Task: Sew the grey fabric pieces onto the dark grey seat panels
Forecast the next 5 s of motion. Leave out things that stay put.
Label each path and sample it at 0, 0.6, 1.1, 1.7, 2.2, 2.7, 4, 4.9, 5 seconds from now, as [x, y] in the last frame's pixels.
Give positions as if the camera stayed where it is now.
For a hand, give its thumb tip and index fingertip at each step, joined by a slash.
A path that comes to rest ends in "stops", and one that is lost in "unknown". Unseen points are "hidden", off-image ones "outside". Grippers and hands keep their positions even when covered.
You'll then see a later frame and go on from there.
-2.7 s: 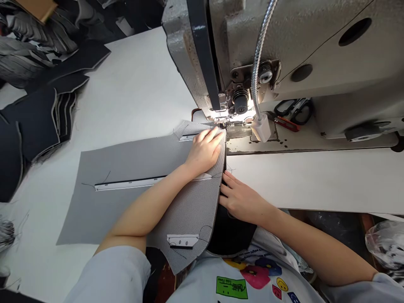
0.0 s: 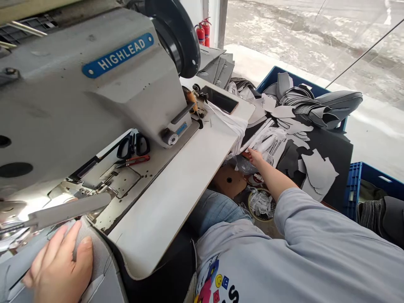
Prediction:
dark grey seat panel with light grey backing: [101, 274] outside outside outside outside outside outside outside outside
long white plastic strip with black edge: hidden [144, 203] [173, 236] [172, 242] [147, 276] hidden hidden hidden hidden
left hand: [91, 243]/[76, 221] [146, 255]/[145, 222] [115, 263]/[149, 233] outside [93, 285]/[95, 289] [84, 234]/[82, 256] [74, 271]/[76, 228] [75, 265]/[86, 225] [72, 267]/[87, 224]

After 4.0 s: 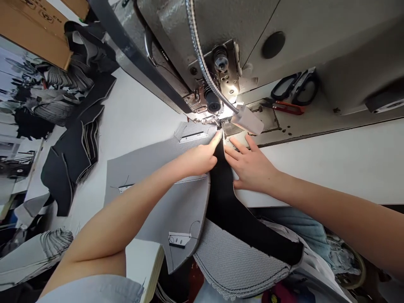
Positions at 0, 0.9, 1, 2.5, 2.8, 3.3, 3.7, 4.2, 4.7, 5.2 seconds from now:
dark grey seat panel with light grey backing: [177, 198] [175, 196] [173, 196] [177, 199] [178, 199] [169, 173] [169, 166] [166, 163] [165, 163] [162, 161]
left hand: [209, 158]/[218, 131] [211, 155]/[221, 134] [210, 155]/[222, 134] [214, 156]/[221, 133] [215, 152]/[220, 130] [214, 158]/[221, 136] [217, 161]/[221, 135] [213, 164]/[219, 140] [213, 167]/[218, 143] [213, 155]/[220, 134]
right hand: [230, 179]/[222, 156] [224, 178]/[217, 175] [222, 181]/[214, 175] [227, 181]/[217, 174] [230, 178]/[219, 171] [227, 208]/[211, 195] [242, 205]/[218, 196] [239, 211]/[212, 198] [228, 203]/[216, 198] [244, 193]/[219, 186]

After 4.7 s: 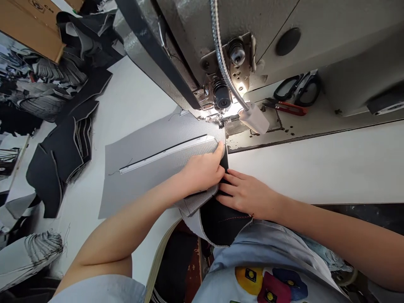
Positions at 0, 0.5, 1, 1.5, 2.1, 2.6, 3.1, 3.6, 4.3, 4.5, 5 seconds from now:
dark grey seat panel with light grey backing: [163, 162] [157, 159] [155, 159] [158, 160] [159, 155] [158, 143] [157, 141] [154, 132] [157, 144] [156, 138] [150, 139]
left hand: [215, 166]/[220, 142] [215, 154]/[222, 133] [211, 137]/[208, 125] [218, 175]/[221, 146] [214, 155]/[222, 136] [209, 150]/[221, 132] [215, 148]/[221, 140] [195, 141]/[217, 130] [209, 142]/[222, 130] [206, 143]/[218, 132] [207, 143]/[214, 127]
right hand: [230, 203]/[218, 197] [246, 192]/[221, 186] [241, 186]/[218, 182] [247, 219]/[230, 206] [239, 194]/[224, 189] [224, 175]/[212, 169] [223, 172]/[216, 161] [215, 170]/[211, 165] [221, 164]/[212, 160] [219, 169]/[211, 158] [219, 174]/[213, 157]

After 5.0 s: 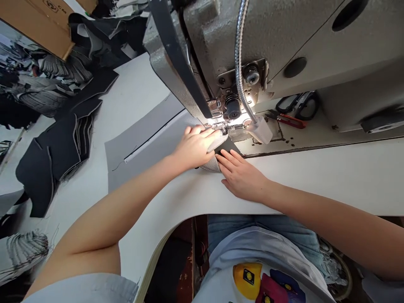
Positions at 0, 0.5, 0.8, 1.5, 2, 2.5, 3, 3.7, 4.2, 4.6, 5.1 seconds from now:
dark grey seat panel with light grey backing: [157, 141] [156, 141] [156, 141] [158, 141] [161, 146] [160, 144] [156, 149] [154, 153] [154, 158] [153, 158] [151, 164]
left hand: [210, 149]/[218, 133] [209, 152]/[220, 135] [213, 142]/[217, 134] [212, 146]/[220, 141] [214, 148]/[222, 142] [212, 150]/[221, 144] [219, 145]/[223, 145] [218, 140]/[218, 144] [220, 141]/[220, 148] stops
right hand: [221, 180]/[216, 163] [225, 179]/[216, 168] [225, 180]/[218, 167] [212, 193]/[210, 167] [208, 194]/[211, 163] [213, 184]/[212, 161] [205, 177]/[209, 158] [232, 149]/[230, 147] [227, 144]/[231, 150] [231, 153]/[228, 150] [232, 147]/[228, 139]

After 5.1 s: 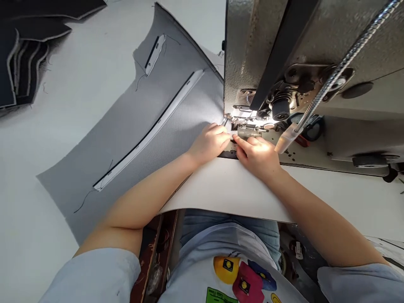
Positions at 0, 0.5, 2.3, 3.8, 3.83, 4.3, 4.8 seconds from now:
dark grey seat panel with light grey backing: [142, 139] [140, 139] [14, 181] outside outside [79, 221] [30, 265]
curved grey fabric piece with dark face: hidden hidden hidden hidden hidden [107, 127] [174, 146]
left hand: [228, 136]/[226, 144] [228, 127]/[225, 136] outside outside outside [121, 159]/[123, 163] [165, 165]/[177, 167]
right hand: [239, 146]/[235, 136] [240, 146]/[235, 138] [241, 158]/[232, 152] [154, 165]/[133, 158] [154, 165]/[135, 158] [191, 178]/[171, 171] [199, 177]/[203, 142]

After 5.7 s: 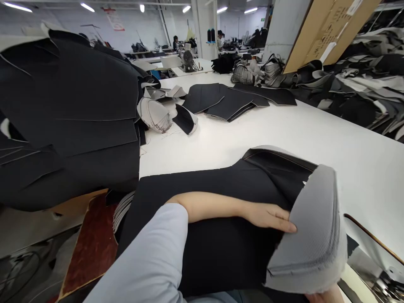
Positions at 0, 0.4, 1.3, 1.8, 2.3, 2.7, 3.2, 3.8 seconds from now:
dark grey seat panel with light grey backing: [215, 231] [215, 231] [250, 236] [249, 254] [257, 269] [266, 271] [263, 277] [273, 255]
curved grey fabric piece with dark face: [312, 231] [304, 231] [311, 251] [319, 274] [321, 280] [338, 292] [338, 293] [341, 290]
left hand: [297, 228]/[288, 231] [209, 135]/[209, 126] [324, 241]/[332, 234] [337, 267]/[329, 252] [353, 286]/[359, 266] [374, 302]/[378, 282] outside/[383, 285] [380, 300]/[385, 287]

